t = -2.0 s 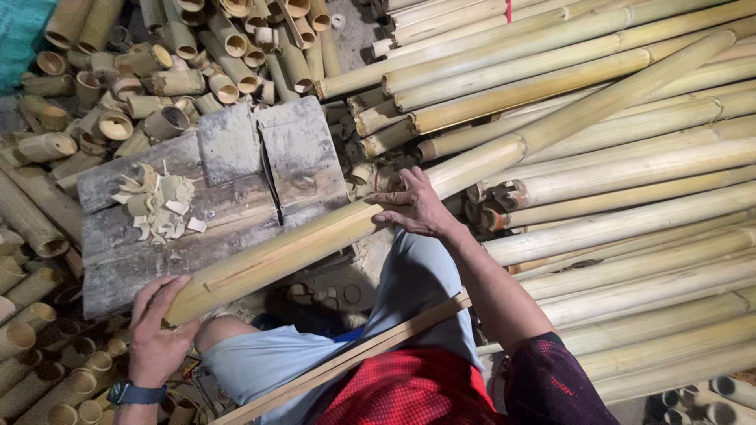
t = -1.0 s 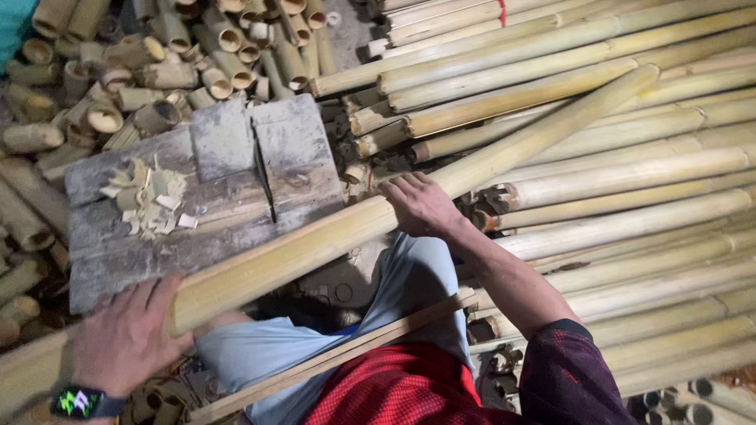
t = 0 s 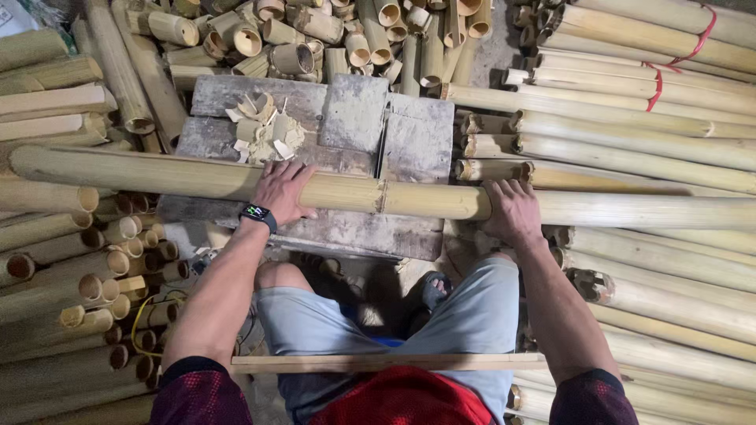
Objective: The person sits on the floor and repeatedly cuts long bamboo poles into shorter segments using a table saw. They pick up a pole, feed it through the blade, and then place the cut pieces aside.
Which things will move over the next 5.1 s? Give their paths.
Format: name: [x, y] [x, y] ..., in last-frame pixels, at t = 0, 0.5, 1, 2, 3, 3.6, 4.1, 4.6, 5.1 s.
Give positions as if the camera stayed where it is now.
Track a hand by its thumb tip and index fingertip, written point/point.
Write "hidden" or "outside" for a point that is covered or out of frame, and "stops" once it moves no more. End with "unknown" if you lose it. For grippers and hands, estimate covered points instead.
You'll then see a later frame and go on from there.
long bamboo pole: [396, 197] [393, 191] [393, 185] [394, 183] [393, 182] [396, 184] [528, 226] [668, 220] [651, 229]
bamboo tube segment: hidden hidden hidden hidden hidden hidden hidden [251, 200] [324, 285]
thin bamboo measuring strip: [213, 163] hidden hidden hidden hidden hidden [234, 147] [329, 186] [312, 262]
left hand: [312, 216]/[314, 164] [318, 205]/[317, 158] [318, 195]/[309, 153] [328, 163]/[304, 153] [339, 151]/[317, 146] [348, 147]/[326, 144] [296, 217]/[311, 169] [320, 235]/[314, 174] [452, 285]/[461, 246]
right hand: [486, 224]/[488, 182] [481, 219]/[486, 175] [472, 216]/[488, 167] [467, 209]/[485, 172] [468, 211]/[490, 174] [466, 204]/[481, 170] [473, 244]/[472, 203] [597, 212]/[623, 190] [491, 304]/[497, 248]

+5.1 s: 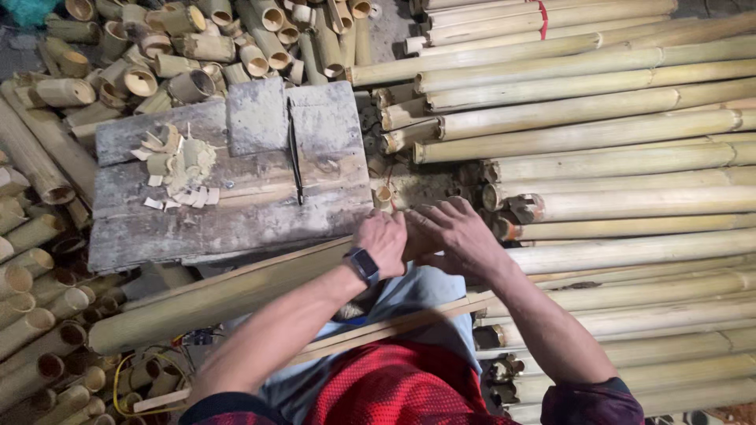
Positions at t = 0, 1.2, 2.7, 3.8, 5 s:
bamboo tube segment: [260, 289] [320, 298] [432, 182] [431, 174] [435, 165]
thin bamboo measuring strip: [242, 270] [326, 280] [421, 168] hidden hidden
left hand: [391, 257]/[390, 219] [267, 316]/[255, 291] [386, 209]/[363, 171] [392, 205]/[380, 168] [394, 200]/[377, 161]
right hand: [421, 262]/[409, 208] [491, 237]/[502, 234] [464, 210]/[463, 165] [469, 197]/[474, 159] [468, 190]/[473, 151]

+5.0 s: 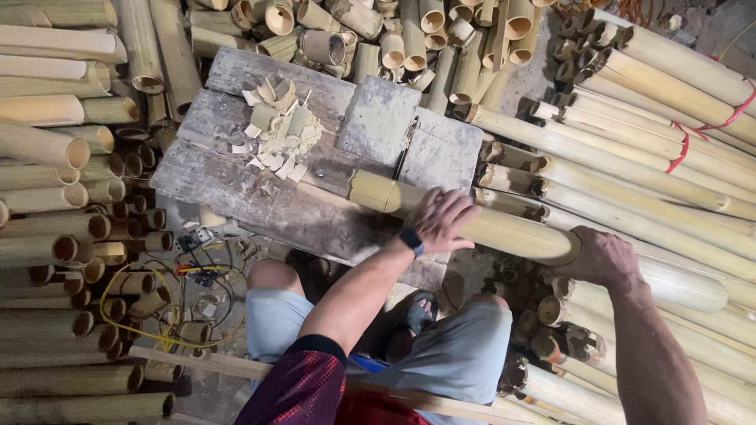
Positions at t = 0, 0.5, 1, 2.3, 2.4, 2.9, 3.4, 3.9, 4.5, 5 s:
long bamboo pole: [661, 262] [661, 262] [661, 262] [661, 262] [661, 262] [661, 262] [661, 262] [745, 296] outside [560, 313]
bamboo tube segment: [532, 240] [539, 240] [509, 300] outside outside hidden hidden hidden hidden hidden
thin bamboo measuring strip: hidden hidden [506, 279] [477, 112] [479, 105] [575, 209] [644, 352] [606, 367] [520, 392] [443, 368]
short bamboo end ring: hidden hidden [338, 258] [384, 225] [394, 227] hidden hidden hidden hidden hidden
left hand: [471, 249]/[476, 206] [467, 244]/[474, 199] [356, 281]/[355, 240] [375, 232]/[367, 236] [375, 236]/[375, 237] [454, 278]/[455, 269] [524, 275]/[513, 247] [501, 220]/[485, 216] [546, 252]/[536, 192] [356, 300]/[334, 228]
right hand: [549, 278]/[570, 240] [547, 278]/[569, 235] [533, 336]/[548, 289] outside outside [578, 279]/[587, 282] [628, 370]/[631, 363] [585, 379]/[586, 371] [496, 389]/[501, 377] [520, 282]/[544, 246]

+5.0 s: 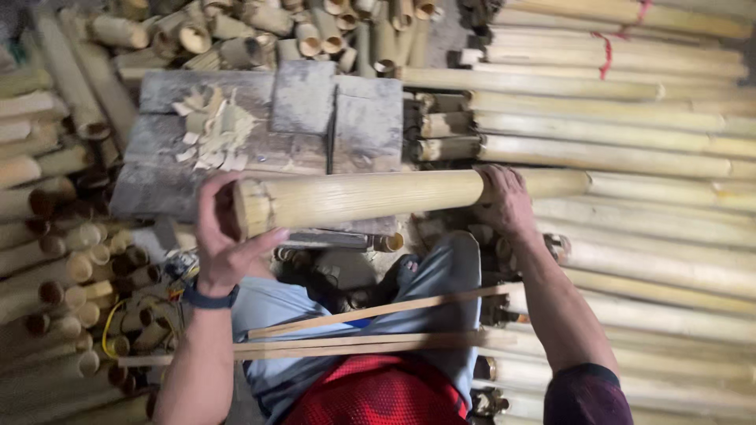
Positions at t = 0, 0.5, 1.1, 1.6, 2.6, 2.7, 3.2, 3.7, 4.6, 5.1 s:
long bamboo pole: [443, 190] [501, 168] [501, 173] [508, 180] [521, 180] [519, 176] [517, 178] [516, 178] [513, 182] [501, 216]
short bamboo node offcut: hidden hidden hidden hidden hidden hidden hidden hidden [301, 162] [311, 198]
left hand: [279, 237]/[241, 177] [384, 192]/[389, 146] [414, 184]/[409, 144] [420, 188]/[409, 144] [415, 180]/[414, 148] [414, 180]/[412, 147] [411, 177]/[411, 143] [417, 184]/[411, 145] [383, 185]/[358, 149] [321, 211]/[317, 174]
right hand: [469, 206]/[478, 165] [525, 197]/[531, 161] [515, 201]/[515, 157] [512, 205]/[512, 159] [506, 197]/[519, 162] [502, 193]/[517, 156] [501, 197]/[514, 161] [496, 195]/[505, 159] [497, 203]/[511, 172] [484, 243]/[490, 200]

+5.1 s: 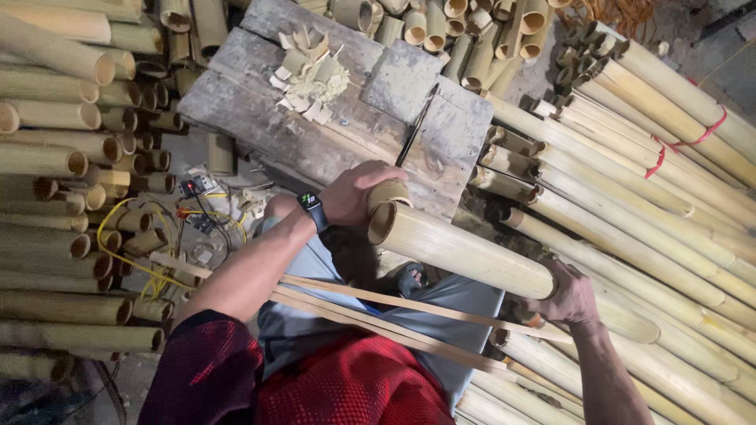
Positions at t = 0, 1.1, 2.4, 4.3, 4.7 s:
long bamboo pole: [520, 274] [491, 250] [462, 270] [672, 204] [516, 208]
long flat bamboo slat: [372, 328] [372, 328] [438, 283] [718, 254] [562, 258]
left hand: [392, 212]/[405, 177] [346, 172]/[333, 152] [252, 198]/[247, 184] [477, 196]/[476, 169] [477, 178]/[484, 137]
right hand: [519, 298]/[538, 261] [482, 269]/[502, 234] [496, 307]/[499, 293] [719, 151]/[711, 154] [530, 254]/[526, 202]

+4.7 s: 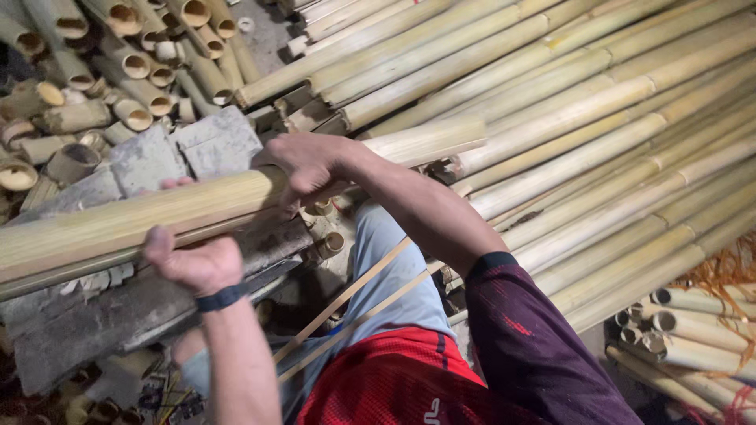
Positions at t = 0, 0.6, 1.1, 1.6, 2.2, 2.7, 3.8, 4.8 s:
long bamboo pole: [242, 198] [361, 178] [354, 166] [341, 163] [342, 153] [341, 150] [346, 142] [368, 150]
long flat bamboo slat: [242, 224] [356, 161] [362, 138] hidden hidden [306, 163] [325, 169] [350, 140]
left hand: [162, 227]/[151, 187] [251, 251]/[224, 239] [229, 242]/[193, 223] [216, 231]/[195, 221] [197, 205]/[195, 214] [190, 201]/[195, 213] [187, 202]/[195, 214] [188, 196]/[201, 216]
right hand: [291, 214]/[256, 181] [359, 201]/[336, 167] [352, 188]/[334, 162] [349, 191]/[332, 156] [352, 176]/[342, 140] [350, 184]/[336, 137] [349, 174]/[340, 133] [349, 165]/[365, 147]

